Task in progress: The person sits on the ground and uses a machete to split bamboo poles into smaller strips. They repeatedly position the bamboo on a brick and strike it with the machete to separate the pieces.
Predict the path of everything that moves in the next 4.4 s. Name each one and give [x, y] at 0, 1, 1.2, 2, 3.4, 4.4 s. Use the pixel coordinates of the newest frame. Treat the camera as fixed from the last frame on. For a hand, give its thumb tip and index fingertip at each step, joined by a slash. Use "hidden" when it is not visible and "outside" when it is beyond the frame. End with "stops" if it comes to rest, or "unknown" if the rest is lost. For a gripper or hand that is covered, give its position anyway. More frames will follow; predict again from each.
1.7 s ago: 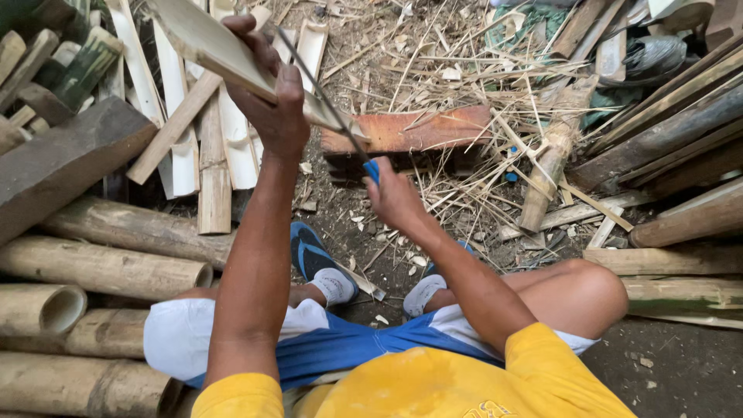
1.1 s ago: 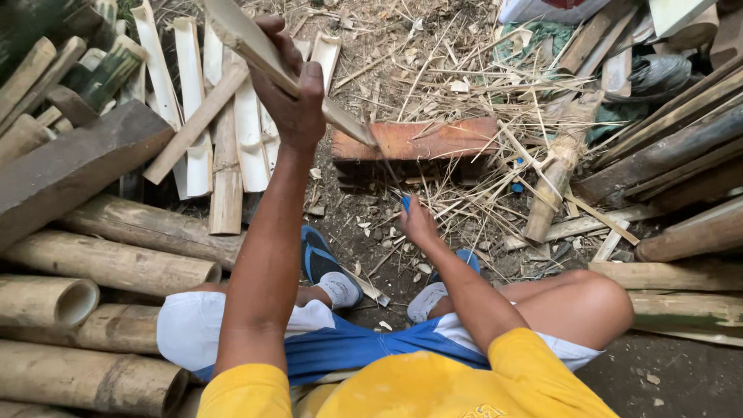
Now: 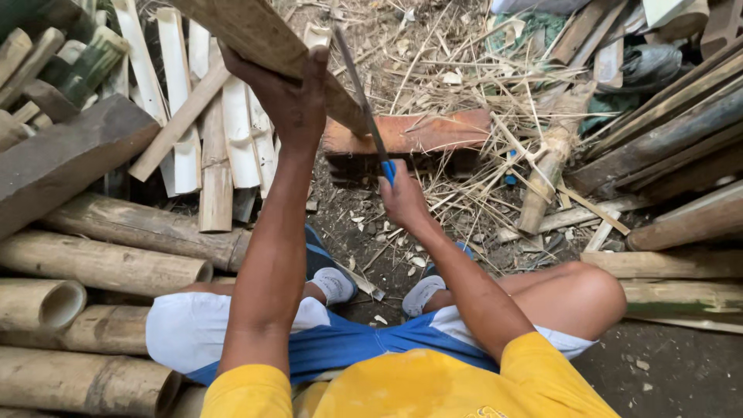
machete with blue handle: [368, 116] [394, 154] [395, 150] [368, 116] [411, 70] [393, 72]
long split bamboo half: [284, 56] [238, 103] [247, 92] [244, 116] stops
left hand: [323, 59]/[229, 44] [327, 100]/[297, 75] [336, 109]/[313, 88] [351, 129]/[329, 102] stops
right hand: [383, 183]/[391, 168] [400, 199]/[409, 193] [401, 195]/[409, 191] [382, 162]/[393, 150] [401, 122]/[411, 121] [392, 127]/[398, 125]

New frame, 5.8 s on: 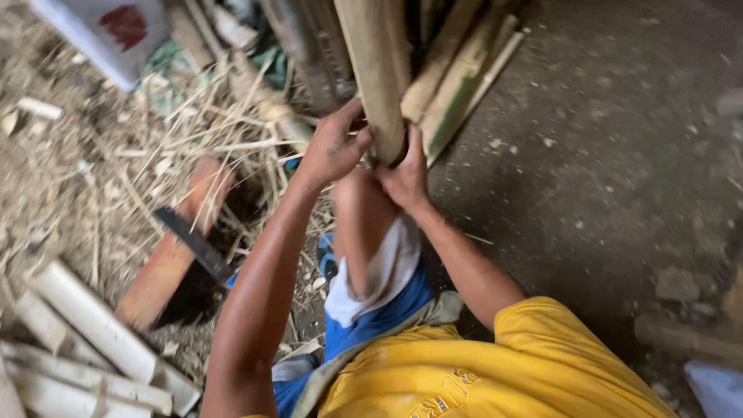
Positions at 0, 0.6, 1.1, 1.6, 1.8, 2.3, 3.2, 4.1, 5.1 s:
machete with blue handle: [202, 250] [202, 250] [202, 250] [202, 250] [202, 250] [202, 250] [202, 250] [202, 250] [184, 240]
long split bamboo half: [374, 64] [516, 100] [476, 89] stops
short split bamboo slat: [47, 393] [47, 393] [47, 393] [47, 393] [47, 393] [47, 393] [34, 381] [50, 264] outside
left hand: [368, 131]/[375, 102] [437, 146]/[445, 127] [404, 153]/[410, 136] [216, 230]/[206, 209] [163, 299]/[150, 284] [113, 399]/[112, 395] outside [2, 306]/outside outside
right hand: [371, 158]/[397, 119] [455, 165]/[479, 167] [407, 137]/[404, 125] [210, 213]/[197, 210] [155, 285]/[148, 284] [118, 389]/[118, 390] outside [98, 269]/[82, 288] [216, 261]/[207, 241]

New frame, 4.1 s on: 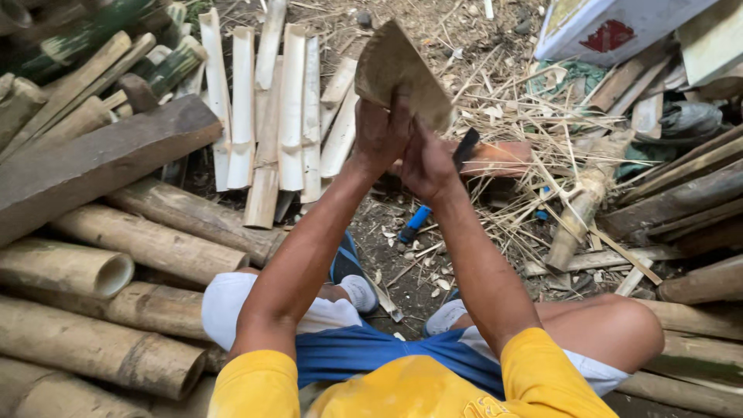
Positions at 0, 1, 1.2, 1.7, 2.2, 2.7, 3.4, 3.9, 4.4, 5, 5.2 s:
machete with blue handle: [441, 183] [440, 167] [445, 136] [417, 123] [401, 132] [397, 123] [413, 141] [409, 134] [415, 164] [395, 104] [383, 97]
short split bamboo slat: [402, 81] [377, 73] [383, 79] [376, 77] [357, 85] [354, 74] [361, 83] [358, 83] [341, 83] [358, 91] [349, 83]
left hand: [416, 91]/[396, 51] [399, 42]/outside [415, 49]/[365, 2] [415, 62]/[374, 30] [386, 68]/[348, 29] [382, 49]/[337, 20] [390, 57]/[351, 28] [387, 60]/[357, 42] [371, 74]/[324, 31] [391, 81]/[365, 19] [373, 73]/[338, 9]
right hand: [423, 125]/[400, 118] [425, 197]/[437, 181] [437, 199]/[447, 178] [426, 190]/[432, 178] [415, 195]/[421, 186] [415, 184]/[421, 178] [423, 174]/[434, 167] [424, 177]/[438, 166] [427, 206]/[436, 197] [406, 172]/[416, 160] [403, 170]/[411, 161]

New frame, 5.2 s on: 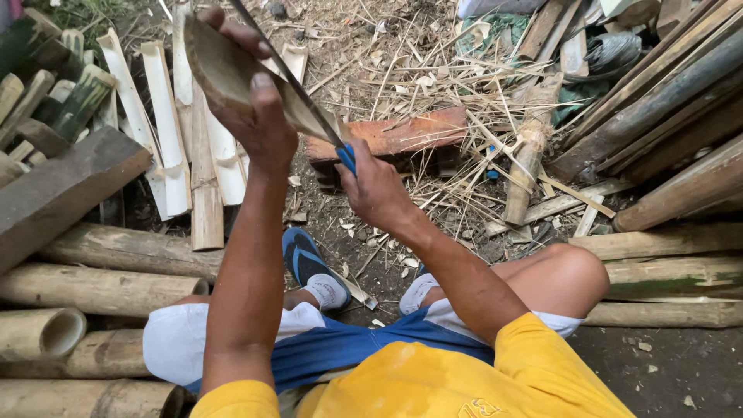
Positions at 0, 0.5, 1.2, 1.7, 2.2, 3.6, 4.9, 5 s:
machete with blue handle: [304, 98] [338, 116] [304, 105] [367, 164] [353, 114] [346, 118] [375, 160] [375, 162]
short split bamboo slat: [261, 91] [271, 96] [234, 65] [239, 83] [285, 87] [291, 76] [296, 76] [273, 75]
left hand: [273, 80]/[218, 20] [285, 87]/[234, 27] [251, 71]/[213, 27] [224, 66]/[200, 39] [253, 42]/[272, 28] [329, 67]/[223, 34] [292, 42]/[206, 28] [296, 78]/[230, 67]
right hand: [342, 167]/[349, 156] [358, 168]/[365, 164] [338, 162]/[343, 149] [378, 201]/[387, 190] [380, 182]/[379, 164] [356, 176]/[365, 163] [386, 204]/[394, 195] [386, 207]/[392, 202]

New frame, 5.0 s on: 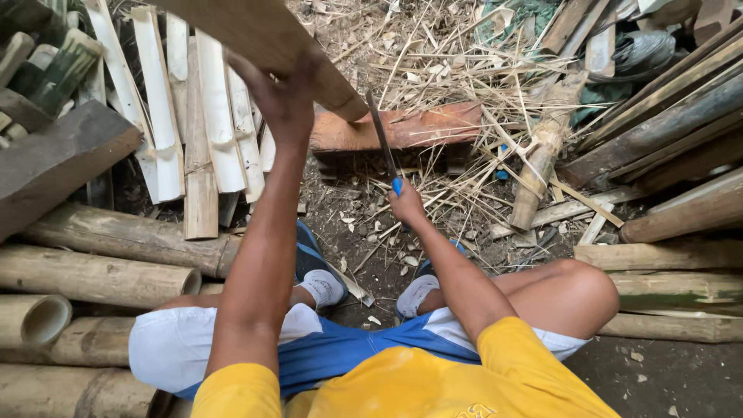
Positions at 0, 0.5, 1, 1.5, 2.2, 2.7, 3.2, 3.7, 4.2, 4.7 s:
machete with blue handle: [384, 144] [382, 129] [367, 112] [417, 53] [358, 106] [362, 107] [364, 108] [379, 139] [407, 135] [337, 100]
short split bamboo slat: [284, 49] [252, 73] [239, 78] [236, 76] [235, 77] [237, 73] [235, 74] [305, 59] [287, 50] [259, 82]
left hand: [311, 54]/[235, 35] [327, 94]/[303, 71] [333, 103]/[306, 75] [338, 103]/[308, 73] [340, 102]/[315, 75] [339, 101]/[318, 74] [334, 103]/[307, 80] [260, 44]/[275, 34] [306, 66]/[295, 60] [254, 67]/[237, 30]
right hand: [392, 192]/[399, 188] [389, 176]/[397, 168] [372, 139]/[378, 141] [386, 98]/[391, 96] [373, 150]/[383, 142] [376, 149]/[385, 146] [377, 154]/[388, 149] [387, 190]/[398, 183] [406, 184]/[416, 176] [351, 172]/[355, 160]

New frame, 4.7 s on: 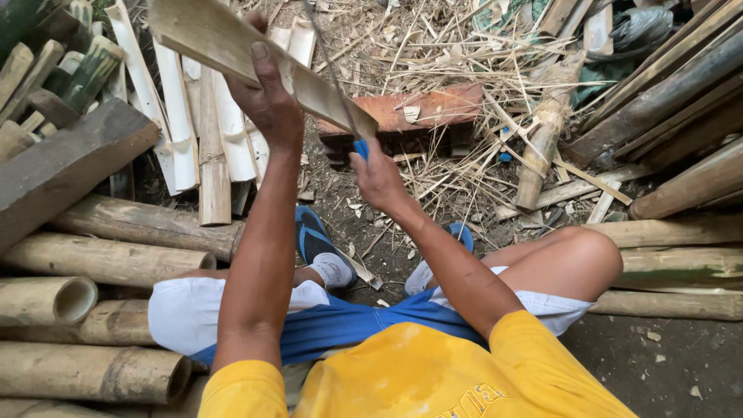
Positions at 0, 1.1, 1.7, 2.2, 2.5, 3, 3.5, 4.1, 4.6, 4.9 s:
machete with blue handle: [339, 91] [364, 132] [348, 86] [379, 131] [333, 90] [320, 98] [362, 126] [365, 131] [342, 82] [366, 100]
short split bamboo slat: [267, 67] [236, 42] [267, 48] [261, 46] [255, 47] [250, 50] [264, 49] [275, 55] [288, 45] [280, 45]
left hand: [262, 52]/[247, 23] [221, 18]/outside [227, 21]/[253, 1] [227, 19]/outside [284, 42]/[242, 3] [280, 46]/[236, 10] [281, 31]/[233, 3] [268, 22]/outside [295, 20]/[213, 4] [271, 20]/[193, 14]
right hand: [355, 157]/[359, 147] [363, 154]/[375, 154] [368, 143]/[379, 146] [391, 171]/[398, 170] [354, 161]/[359, 155] [350, 161]/[358, 156] [369, 174]/[379, 172] [382, 177]/[390, 175] [354, 143]/[361, 144] [370, 150]/[377, 147]

